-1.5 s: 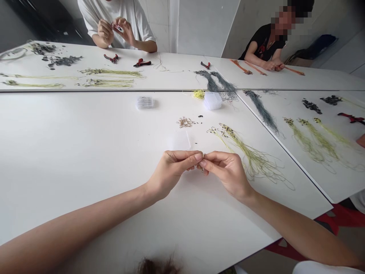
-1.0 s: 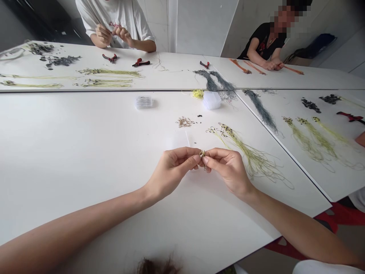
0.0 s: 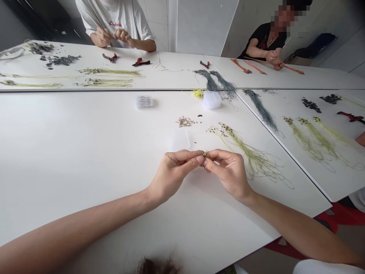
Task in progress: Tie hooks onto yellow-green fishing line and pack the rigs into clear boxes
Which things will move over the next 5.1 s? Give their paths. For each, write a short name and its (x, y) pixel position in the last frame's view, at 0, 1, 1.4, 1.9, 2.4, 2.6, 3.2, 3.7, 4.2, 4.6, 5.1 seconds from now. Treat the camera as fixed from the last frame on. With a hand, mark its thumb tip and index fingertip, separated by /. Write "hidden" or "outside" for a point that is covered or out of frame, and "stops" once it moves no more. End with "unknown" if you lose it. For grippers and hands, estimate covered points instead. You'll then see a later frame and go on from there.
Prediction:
fishing hook rig with coiled yellow-green line: (205, 156) (206, 152) (203, 154) (204, 153) (210, 149) (212, 148) (201, 161) (201, 163) (209, 152) (207, 152) (206, 153)
left hand: (205, 159)/(211, 158) (206, 160)/(212, 168) (203, 158)/(207, 171) (203, 158)/(207, 169) (203, 162)/(206, 168) (203, 162)/(204, 170) (199, 154)/(200, 161) (199, 155)/(199, 164) (202, 156)/(211, 161) (206, 159)/(210, 170) (206, 160)/(209, 172)
right hand: (204, 160)/(203, 163) (208, 156)/(213, 164) (206, 155)/(204, 160) (205, 157)/(205, 162) (214, 147)/(212, 150) (214, 147)/(213, 151) (202, 162)/(198, 164) (200, 166)/(198, 169) (210, 153)/(209, 156) (208, 154)/(207, 157) (208, 155)/(205, 159)

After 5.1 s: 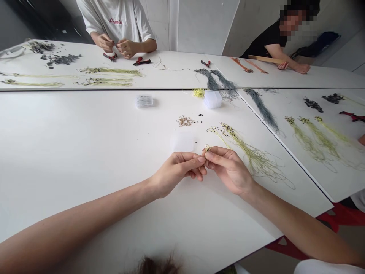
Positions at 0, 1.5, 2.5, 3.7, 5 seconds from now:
fishing hook rig with coiled yellow-green line: (206, 152) (211, 148) (201, 161) (204, 153) (217, 142)
left hand: (206, 159)/(209, 171) (201, 162)/(197, 173) (200, 157)/(202, 163) (200, 157)/(202, 158) (187, 164)/(182, 172)
right hand: (208, 155)/(205, 158) (213, 147)/(213, 149) (201, 164)/(199, 166) (206, 154)/(206, 155) (220, 139)/(220, 139)

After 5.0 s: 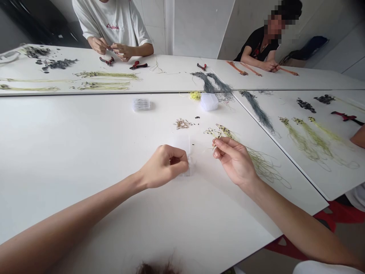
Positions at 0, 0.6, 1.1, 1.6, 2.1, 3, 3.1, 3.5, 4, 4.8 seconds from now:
fishing hook rig with coiled yellow-green line: (214, 145) (199, 163) (198, 167) (198, 169) (197, 170) (196, 171) (196, 171) (195, 171) (202, 159) (202, 158)
left hand: (185, 167)/(180, 175) (195, 157)/(201, 159) (195, 159)/(194, 166) (196, 161)/(196, 169) (195, 158)/(196, 168) (195, 161)/(196, 170) (196, 161)/(196, 171) (197, 159)/(197, 171) (201, 165)/(207, 170) (201, 171)/(202, 183)
right hand: (217, 142)/(217, 142) (202, 169)/(201, 171) (199, 172)/(199, 174) (198, 174)/(197, 175) (198, 167)/(195, 174) (196, 174)/(194, 177) (196, 174)/(194, 177) (195, 175)/(194, 179) (203, 156)/(201, 158) (203, 155)/(202, 158)

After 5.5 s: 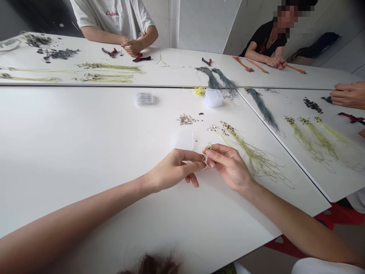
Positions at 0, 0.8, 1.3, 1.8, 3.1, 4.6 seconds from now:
fishing hook rig with coiled yellow-green line: (206, 155) (204, 152) (205, 152) (203, 154) (198, 163) (198, 162)
left hand: (206, 165)/(213, 168) (203, 157)/(206, 172) (203, 157)/(205, 171) (203, 158)/(205, 172) (195, 158)/(197, 166) (195, 159)/(196, 167)
right hand: (208, 152)/(208, 155) (207, 155)/(202, 154) (205, 156)/(203, 157) (205, 156)/(202, 156) (200, 166)/(196, 167) (200, 165)/(197, 168)

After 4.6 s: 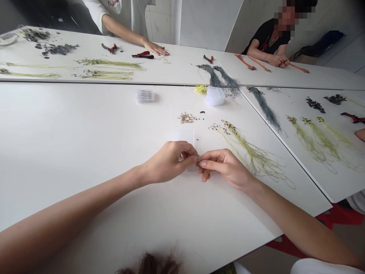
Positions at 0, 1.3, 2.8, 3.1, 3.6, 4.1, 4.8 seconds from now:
fishing hook rig with coiled yellow-green line: (199, 161) (199, 162) (197, 163) (196, 163) (203, 151) (204, 148) (204, 142)
left hand: (196, 158)/(197, 166) (197, 159)/(198, 166) (194, 159)/(196, 168) (194, 160)/(195, 169) (203, 157)/(214, 157) (200, 160)/(203, 168) (198, 155)/(201, 157)
right hand: (202, 164)/(198, 167) (201, 165)/(201, 171) (199, 162)/(198, 168) (197, 165)/(197, 170) (206, 149)/(204, 152) (207, 144)/(205, 146) (208, 138)/(205, 144)

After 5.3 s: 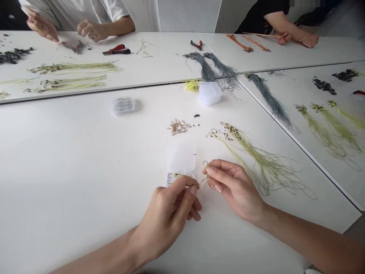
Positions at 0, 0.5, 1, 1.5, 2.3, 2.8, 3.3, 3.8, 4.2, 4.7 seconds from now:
fishing hook rig with coiled yellow-green line: (205, 174) (205, 175) (205, 177) (205, 178) (205, 181) (205, 181) (203, 181) (199, 193) (200, 194) (198, 197)
left hand: (195, 191)/(199, 198) (198, 193)/(201, 201) (201, 195)/(200, 193) (203, 197)/(204, 192) (207, 202)/(210, 208) (205, 203)/(210, 212) (199, 190)/(200, 182) (198, 185)/(200, 196) (196, 186)/(200, 200) (194, 185)/(196, 199)
right hand: (210, 169)/(209, 178) (210, 170)/(209, 179) (210, 170)/(209, 179) (209, 172)/(210, 183) (209, 175)/(209, 184) (209, 175)/(209, 184) (208, 178)/(208, 188) (202, 191)/(206, 201) (203, 190)/(203, 202) (200, 195)/(197, 205)

